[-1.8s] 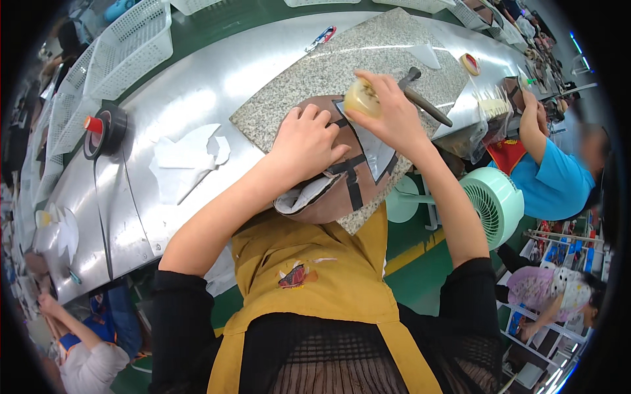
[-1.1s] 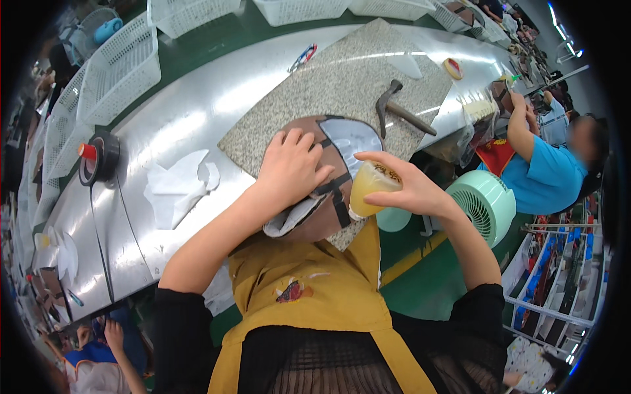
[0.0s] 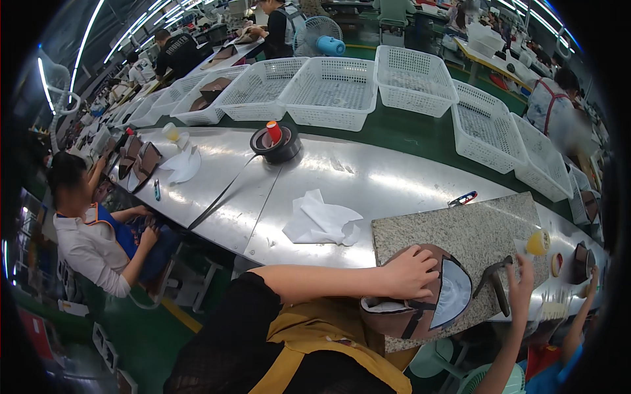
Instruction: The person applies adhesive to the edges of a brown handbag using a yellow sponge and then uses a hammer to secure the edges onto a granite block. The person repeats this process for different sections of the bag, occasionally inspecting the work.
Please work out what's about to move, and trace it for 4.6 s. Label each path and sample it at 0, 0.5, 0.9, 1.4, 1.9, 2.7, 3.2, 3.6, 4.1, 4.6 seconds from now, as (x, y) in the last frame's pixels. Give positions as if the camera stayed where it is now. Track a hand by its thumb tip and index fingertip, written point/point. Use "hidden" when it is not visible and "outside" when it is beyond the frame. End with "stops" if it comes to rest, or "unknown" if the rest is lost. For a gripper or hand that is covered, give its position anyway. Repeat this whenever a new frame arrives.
brown leather bag piece with black strips: (422, 295) (419, 293) (438, 289) (431, 310) (427, 301) (409, 322) (414, 299) (407, 295) (401, 295) (399, 293)
left hand: (427, 296)/(432, 275) (368, 325)/(382, 305) (432, 269)/(431, 253) (401, 343)/(407, 320) (401, 328)/(419, 302) (397, 313)/(416, 302) (400, 284)/(419, 292) (396, 275)/(415, 285) (385, 272)/(409, 285) (381, 273)/(406, 284)
right hand: (509, 270)/(520, 254) (506, 278)/(511, 261) (482, 310)/(484, 297) (461, 314)/(463, 300) (445, 325)/(450, 306) (406, 319)/(429, 301) (449, 301)/(465, 285) (427, 307)/(432, 288) (423, 302)/(429, 291) (426, 304)/(430, 300)

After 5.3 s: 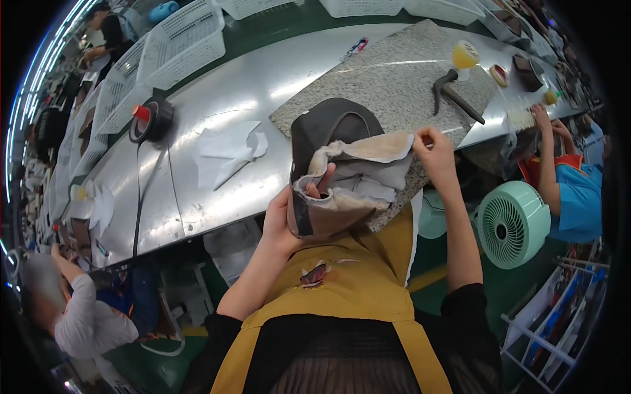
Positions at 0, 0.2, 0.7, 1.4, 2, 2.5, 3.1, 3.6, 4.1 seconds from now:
brown leather bag piece with black strips: (345, 172) (350, 173) (366, 184) (406, 266) (446, 277) (393, 257) (375, 248) (394, 247) (393, 246)
left hand: (302, 180)/(330, 167) (301, 180)/(327, 166) (314, 187)/(340, 194) (423, 253)/(408, 246) (433, 270)/(421, 258) (377, 243)/(368, 236) (360, 227)/(353, 216) (401, 221)/(396, 214) (397, 221)/(393, 213)
right hand: (414, 142)/(417, 140) (403, 150)/(411, 130) (407, 111)/(405, 122) (432, 232)/(423, 216) (476, 257)/(479, 247) (422, 240)/(426, 233) (404, 234)/(409, 228) (408, 225)/(413, 217) (414, 220)/(417, 216)

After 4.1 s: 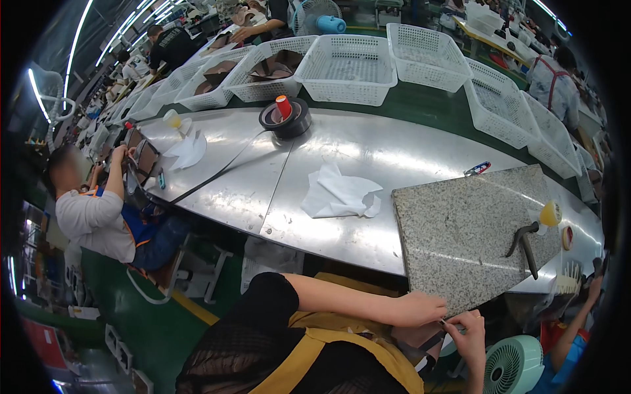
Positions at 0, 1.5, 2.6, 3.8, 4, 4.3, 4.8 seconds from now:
hammer with wooden handle: (527, 245) (527, 245) (526, 245) (472, 339) (466, 341) (464, 342) (468, 335)
left hand: (434, 324)/(434, 316) (440, 317)/(441, 312) (431, 319)/(446, 319) (427, 316)/(438, 316) (424, 312)/(438, 311) stops
right hand: (447, 329)/(451, 326) (450, 322)/(454, 319) (522, 253)/(533, 245) (449, 352)/(460, 329) (448, 352)/(456, 330) (450, 351)/(456, 331) (450, 345)/(458, 325)

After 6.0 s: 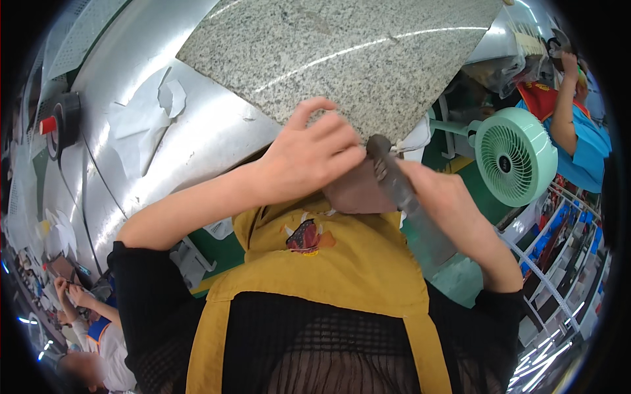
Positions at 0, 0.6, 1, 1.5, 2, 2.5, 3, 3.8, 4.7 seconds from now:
brown leather bag piece with black strips: (361, 187) (367, 183) (363, 184) (354, 186) (358, 185) (376, 192) (386, 215) (383, 214) (368, 196)
hammer with wooden handle: (409, 200) (439, 170) (425, 172) (397, 195) (411, 178) (401, 73) (413, 81) stops
left hand: (338, 160)/(356, 150) (331, 158)/(347, 153) (321, 160)/(337, 154) (317, 152)/(326, 143) (325, 163)/(331, 148) (340, 182)/(340, 172) (357, 219)/(365, 200) (343, 212)/(359, 193) (347, 178)/(350, 165)
right hand: (409, 192)/(402, 163) (416, 187)/(402, 148) (407, 190)/(392, 154) (391, 185)/(377, 162) (393, 178)/(387, 170) (409, 105)/(415, 77) (405, 224)/(409, 203) (424, 206)/(419, 191) (380, 184)/(380, 163)

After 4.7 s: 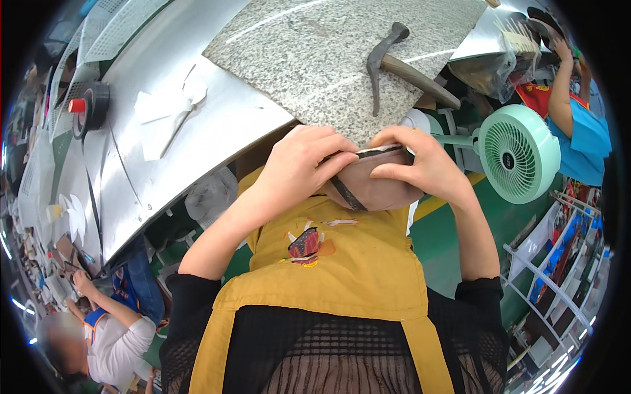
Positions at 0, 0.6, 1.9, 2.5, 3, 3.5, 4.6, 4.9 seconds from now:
brown leather bag piece with black strips: (370, 179) (381, 165) (381, 170) (374, 169) (365, 168) (370, 170) (369, 170) (363, 173)
hammer with wooden handle: (402, 70) (402, 70) (428, 160) (426, 163) (408, 176) (414, 156) (419, 153) (425, 160)
left hand: (348, 160)/(351, 149) (357, 144)/(364, 135) (346, 157)/(364, 142) (340, 151)/(355, 142) (338, 153)/(351, 143) (335, 154)/(346, 146) (338, 152)/(341, 146) (349, 148)/(356, 141)
right hand: (380, 167)/(380, 149) (405, 132)/(407, 124) (419, 172)/(402, 136) (412, 179)/(404, 139) (403, 179)/(393, 146) (402, 179)/(390, 143) (400, 169)/(389, 144) (410, 172)/(401, 147)

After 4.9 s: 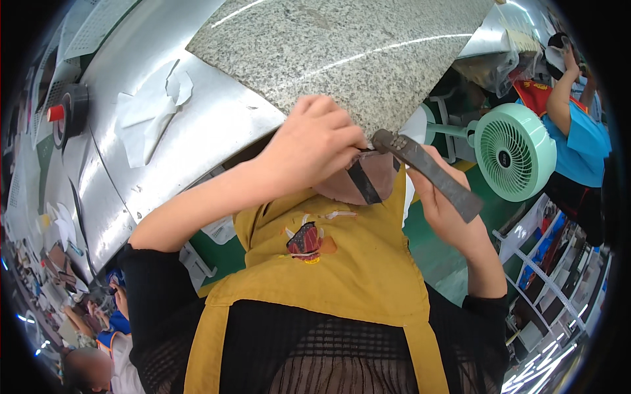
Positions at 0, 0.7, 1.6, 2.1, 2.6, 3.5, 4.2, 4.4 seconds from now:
brown leather bag piece with black strips: (363, 177) (358, 180) (359, 181) (365, 182) (356, 181) (351, 182) (363, 191) (364, 177)
hammer with wooden handle: (429, 168) (413, 189) (407, 189) (446, 156) (433, 171) (417, 178) (455, 159) (439, 164)
left hand: (348, 150)/(357, 144) (332, 160)/(346, 150) (330, 159)/(339, 153) (346, 161)/(346, 154) (342, 156)/(351, 148) (327, 159)/(346, 151) (359, 165)/(362, 158) (362, 149)/(365, 142)
right hand: (412, 179)/(405, 153) (402, 187)/(391, 157) (393, 195)/(385, 159) (423, 170)/(413, 146) (414, 181)/(406, 154) (400, 188)/(393, 160) (435, 172)/(428, 153) (421, 173)/(414, 148)

